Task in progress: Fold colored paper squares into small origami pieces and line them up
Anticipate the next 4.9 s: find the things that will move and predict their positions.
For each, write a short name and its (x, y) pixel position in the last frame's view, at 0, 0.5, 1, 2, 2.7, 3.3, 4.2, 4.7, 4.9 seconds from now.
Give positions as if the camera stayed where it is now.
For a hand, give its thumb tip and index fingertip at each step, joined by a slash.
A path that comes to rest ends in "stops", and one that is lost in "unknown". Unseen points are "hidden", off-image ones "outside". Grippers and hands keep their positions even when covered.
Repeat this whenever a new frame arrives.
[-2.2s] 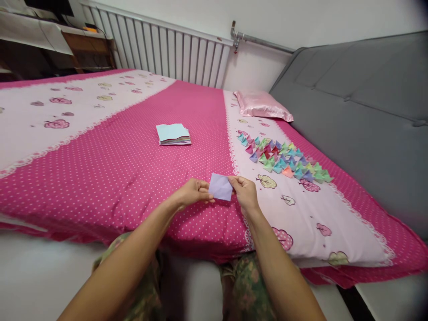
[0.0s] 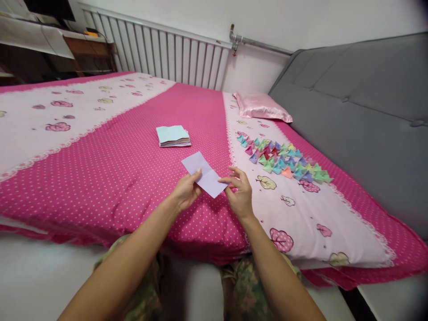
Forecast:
lavender origami paper: (205, 175) (205, 174) (206, 175) (210, 173) (210, 175) (215, 175) (208, 171) stops
left hand: (201, 170)/(207, 168) (204, 173)/(207, 165) (203, 172)/(209, 167) (217, 186)/(219, 179) (218, 185)/(220, 184) (219, 187)/(218, 191) (208, 182)/(210, 184) (207, 181)/(208, 179) (209, 181)/(209, 178)
right hand: (228, 185)/(220, 180) (228, 186)/(219, 176) (219, 187)/(214, 181) (222, 182)/(231, 182) (220, 183)/(220, 185) (226, 179)/(224, 182) (224, 181)/(226, 178) stops

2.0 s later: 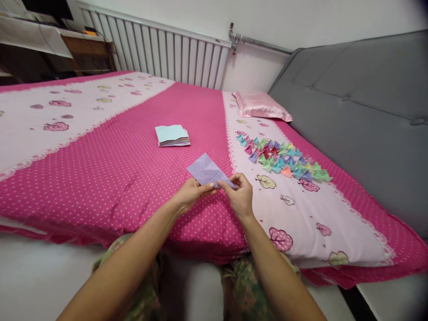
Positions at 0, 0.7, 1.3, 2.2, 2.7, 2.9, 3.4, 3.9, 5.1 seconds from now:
lavender origami paper: (209, 172) (210, 174) (214, 174) (207, 170) (205, 170) (206, 170) (215, 176) stops
left hand: (217, 185)/(218, 179) (217, 184)/(219, 184) (218, 186)/(218, 190) (208, 182)/(209, 183) (206, 180)/(207, 179) (208, 181)/(208, 178) (204, 180)/(207, 177) (209, 181)/(212, 171) (217, 186)/(216, 174)
right hand: (221, 181)/(230, 182) (220, 182)/(219, 185) (226, 178)/(224, 182) (223, 181)/(225, 177) (225, 182)/(224, 178) (223, 184)/(226, 176) (220, 185)/(232, 163) (222, 186)/(217, 179) (224, 180)/(228, 181)

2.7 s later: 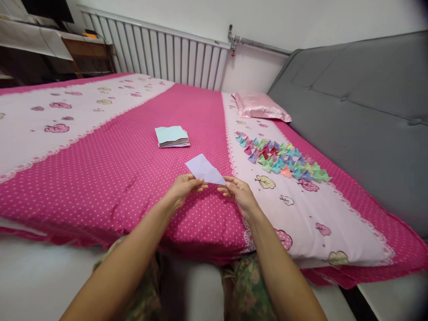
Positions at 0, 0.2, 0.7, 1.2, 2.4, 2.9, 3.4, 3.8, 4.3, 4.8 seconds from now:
lavender origami paper: (205, 170) (206, 170) (215, 176) (219, 176) (217, 174) (218, 175) (215, 175) (214, 175) (220, 183) (221, 182)
left hand: (206, 181)/(206, 179) (207, 181)/(208, 178) (204, 181)/(207, 178) (208, 181)/(211, 172) (217, 186)/(215, 174) (217, 187)/(217, 176) (215, 186)/(214, 173) (212, 186)/(213, 173) (215, 195)/(223, 181) (217, 191)/(212, 165)
right hand: (224, 182)/(223, 178) (222, 184)/(225, 176) (219, 185)/(231, 163) (222, 187)/(217, 179) (223, 180)/(227, 182) (217, 187)/(219, 184) (227, 179)/(228, 179) (229, 180)/(228, 177) (222, 188)/(222, 186) (224, 183)/(223, 183)

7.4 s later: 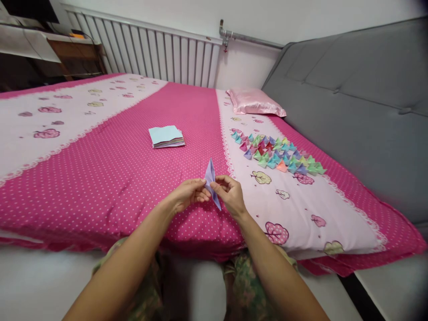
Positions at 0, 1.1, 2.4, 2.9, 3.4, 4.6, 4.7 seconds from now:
lavender origami paper: (211, 182) (207, 182) (208, 191) (207, 192) (208, 194) (211, 185) (210, 185)
left hand: (206, 183)/(209, 188) (199, 173)/(212, 181) (205, 188)/(212, 189) (203, 185)/(210, 193) (202, 182)/(208, 197) (206, 190)/(210, 174) (204, 191)/(210, 174)
right hand: (211, 185)/(213, 182) (218, 181)/(213, 178) (212, 187)/(209, 187) (212, 192)/(207, 191) (210, 197)/(203, 191) (213, 187)/(212, 181) (213, 187)/(211, 182)

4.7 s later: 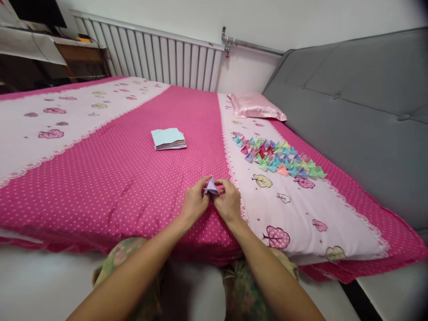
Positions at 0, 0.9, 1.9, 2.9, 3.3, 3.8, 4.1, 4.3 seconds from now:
lavender origami paper: (212, 187) (214, 191) (213, 184) (218, 191) (220, 192) (215, 199) (214, 189) (214, 188)
left hand: (205, 193)/(212, 177) (209, 193)/(215, 182) (202, 183)/(205, 173) (225, 204)/(222, 201) (226, 209)/(222, 206) (220, 193)/(215, 202) (216, 187)/(216, 193) (215, 185)/(216, 190)
right hand: (214, 190)/(213, 184) (216, 188)/(213, 187) (224, 189)/(213, 180) (223, 178)/(220, 185) (225, 178)/(223, 188) (217, 182)/(216, 192) (215, 185)/(215, 181) (218, 183)/(217, 180)

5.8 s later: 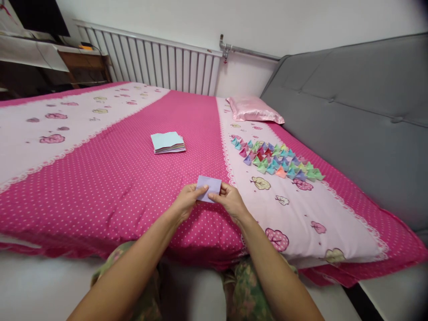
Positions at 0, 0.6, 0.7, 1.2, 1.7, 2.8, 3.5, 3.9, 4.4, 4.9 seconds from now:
left hand: (211, 187)/(214, 188) (205, 184)/(207, 185) (203, 184)/(205, 184) (204, 188)/(207, 186) (204, 188)/(207, 186) (207, 188)/(210, 191) (216, 198)/(219, 196) (215, 190)/(217, 194) (215, 191)/(216, 192) (214, 187)/(216, 194)
right hand: (210, 195)/(209, 184) (210, 206)/(211, 177) (214, 205)/(217, 172) (211, 202)/(209, 182) (212, 204)/(210, 182) (211, 200)/(208, 194) (214, 189)/(216, 191) (215, 188)/(217, 191) (217, 185)/(219, 191) (218, 185)/(222, 193)

